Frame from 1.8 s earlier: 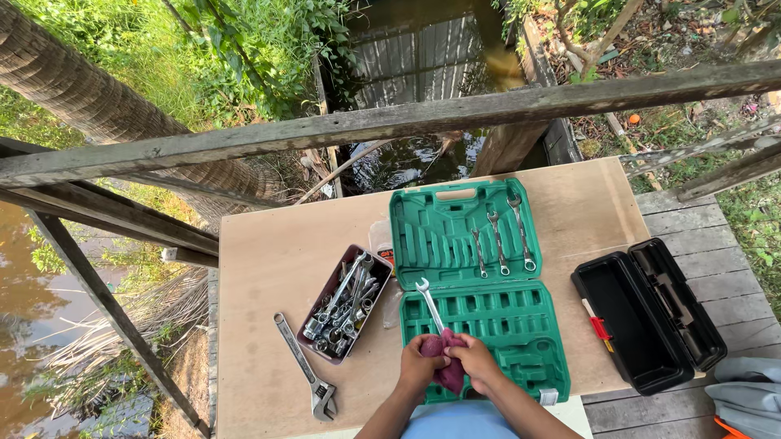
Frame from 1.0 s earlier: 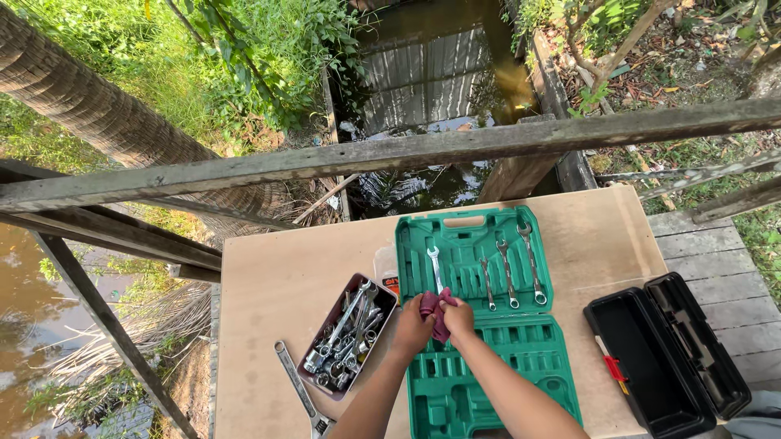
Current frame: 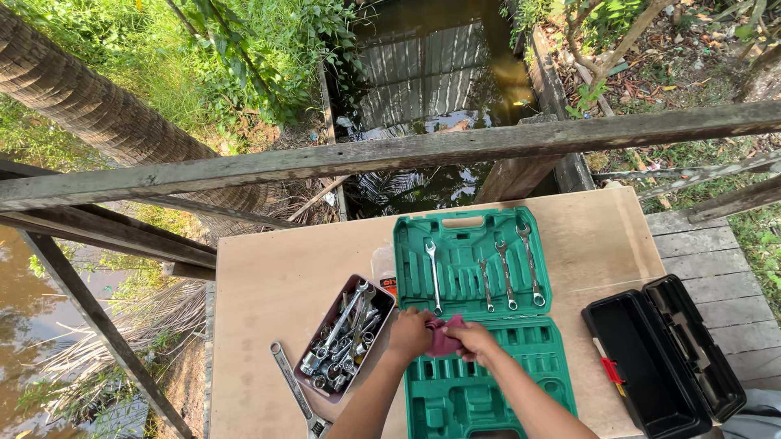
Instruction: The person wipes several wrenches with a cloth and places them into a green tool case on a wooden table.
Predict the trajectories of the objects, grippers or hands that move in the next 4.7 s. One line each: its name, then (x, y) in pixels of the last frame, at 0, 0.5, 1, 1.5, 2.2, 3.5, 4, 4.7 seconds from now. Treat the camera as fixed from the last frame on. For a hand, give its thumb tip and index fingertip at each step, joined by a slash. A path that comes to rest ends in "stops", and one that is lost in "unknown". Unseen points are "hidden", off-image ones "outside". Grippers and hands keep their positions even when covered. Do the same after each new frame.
maroon cloth: (444, 337) (452, 307) (463, 331) (455, 317) (449, 311) (455, 389) (459, 421) (445, 408)
silver combination wrench: (434, 277) (434, 277) (434, 277) (436, 271) (436, 259) (437, 288) stops
left hand: (429, 322)/(432, 319) (434, 339)/(436, 315) (437, 337)/(439, 316) (445, 335)/(437, 317) (443, 341)/(434, 324) (436, 424)/(429, 392) (445, 421)/(444, 411) (364, 380)/(358, 375)
right hand: (445, 328)/(447, 333) (455, 289)/(458, 282) (442, 305)/(447, 300) (438, 281)/(445, 277) (443, 274)/(452, 265) (454, 395)/(455, 375) (464, 427)/(451, 393) (450, 404)/(450, 384)

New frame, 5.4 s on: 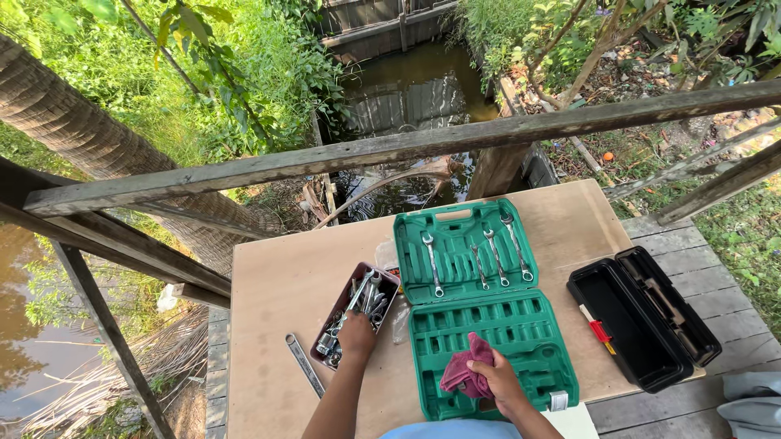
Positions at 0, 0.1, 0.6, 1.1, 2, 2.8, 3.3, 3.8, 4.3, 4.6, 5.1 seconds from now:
maroon cloth: (467, 368) (466, 369) (474, 366) (471, 349) (461, 341) (464, 337) (468, 343) (470, 337) (477, 313) (457, 335) (466, 326)
silver combination wrench: hidden hidden hidden (403, 311) (478, 327) (477, 336) (481, 363) (486, 352) (486, 334) (476, 313) (480, 324)
left hand: (365, 325)/(363, 324) (364, 325)/(363, 324) (365, 320)/(361, 317) (398, 333)/(400, 331) (469, 378)/(457, 372) (456, 375)/(457, 385) (446, 359)/(441, 328) (448, 358)/(438, 353) (476, 381)/(472, 383) (467, 365)/(465, 370) (457, 368)/(454, 371)
right hand: (471, 362)/(471, 351) (470, 362)/(469, 351) (478, 360)/(476, 348) (488, 338)/(476, 335) (472, 345)/(466, 325) (476, 338)/(471, 324) (480, 345)/(470, 324) (483, 335)/(475, 316) (491, 309)/(484, 294) (472, 331)/(467, 314) (478, 327)/(473, 310)

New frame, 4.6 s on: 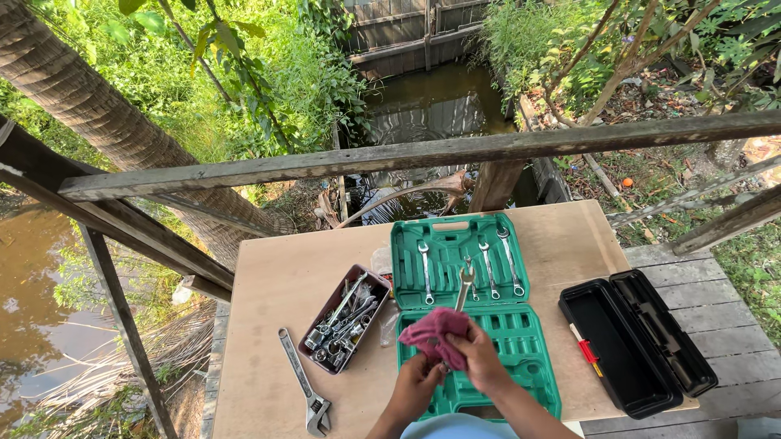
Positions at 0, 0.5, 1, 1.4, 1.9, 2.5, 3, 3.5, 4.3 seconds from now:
maroon cloth: (436, 335) (446, 328) (455, 319) (439, 345) (439, 356) (437, 351) (432, 357) (441, 352) (446, 338)
silver combination wrench: (456, 316) (460, 328) (459, 335) (464, 323) (465, 329) (457, 327) (461, 336) (466, 326) (467, 328)
left hand: (443, 366)/(441, 371) (434, 369)/(431, 372) (432, 371)/(433, 373) (440, 365)/(446, 367) (438, 372)/(444, 380) (435, 370)/(445, 385) (435, 374)/(442, 379) (436, 385)/(441, 376) (439, 372)/(436, 376)
right hand: (450, 333)/(448, 316) (457, 330)/(455, 314) (468, 325)/(466, 305) (452, 352)/(447, 333) (447, 364)/(447, 343) (444, 359)/(442, 342) (438, 369)/(439, 347) (447, 356)/(449, 338) (453, 340)/(454, 327)

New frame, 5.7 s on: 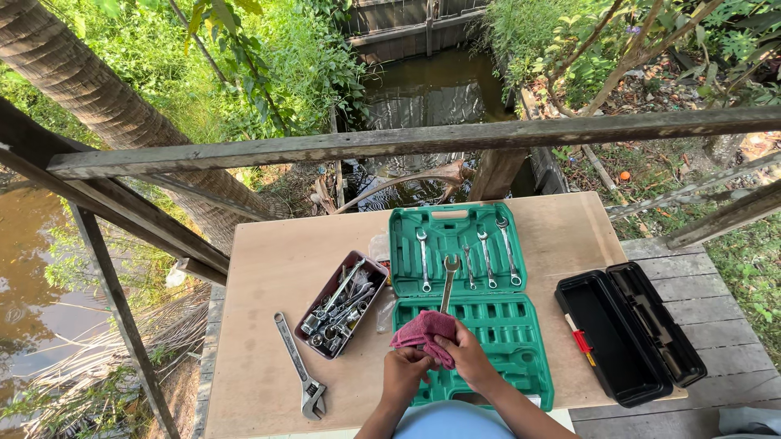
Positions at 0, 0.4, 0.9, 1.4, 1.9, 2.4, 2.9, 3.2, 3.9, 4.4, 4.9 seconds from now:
maroon cloth: (426, 334) (433, 341) (438, 344) (435, 349) (437, 348) (463, 346) (500, 322) (503, 297) (503, 290) (515, 306) (517, 316)
silver combination wrench: (445, 300) (446, 305) (451, 309) (443, 317) (443, 315) (469, 314) (506, 288) (508, 264) (505, 252) stops
left hand: (434, 358)/(433, 363) (438, 366)/(421, 368) (442, 371)/(428, 367) (440, 374)/(428, 370) (440, 372)/(429, 373) (460, 368)/(449, 370) (460, 374)/(452, 375) (460, 377)/(453, 375) (456, 333)/(451, 329) (458, 344)/(451, 341) (458, 350)/(452, 349)
right hand: (437, 337)/(432, 320) (440, 344)/(434, 325) (443, 347)/(438, 330) (440, 352)/(434, 337) (441, 351)/(435, 337) (467, 345)/(461, 332) (506, 304)/(501, 305) (508, 277)/(502, 277) (513, 270)/(507, 282) (516, 289)/(510, 290) (504, 285)/(513, 293)

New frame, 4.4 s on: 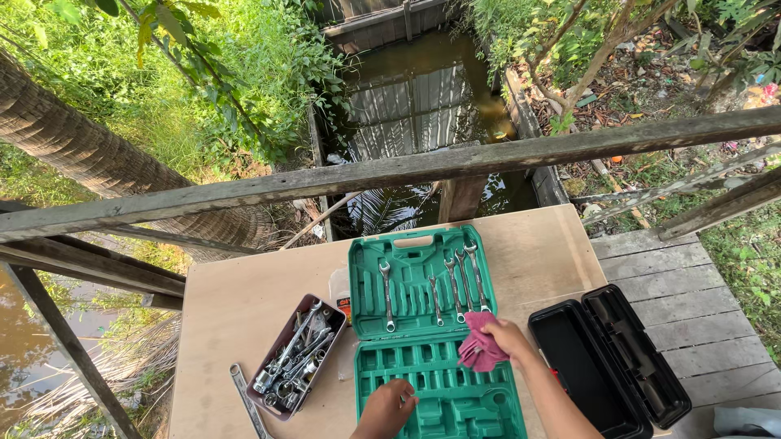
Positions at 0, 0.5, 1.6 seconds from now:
left hand: (415, 399)/(409, 395) (416, 406)/(411, 403) (420, 421)/(413, 414)
right hand: (480, 326)/(475, 325) (468, 320)/(480, 326) (468, 316)/(476, 320)

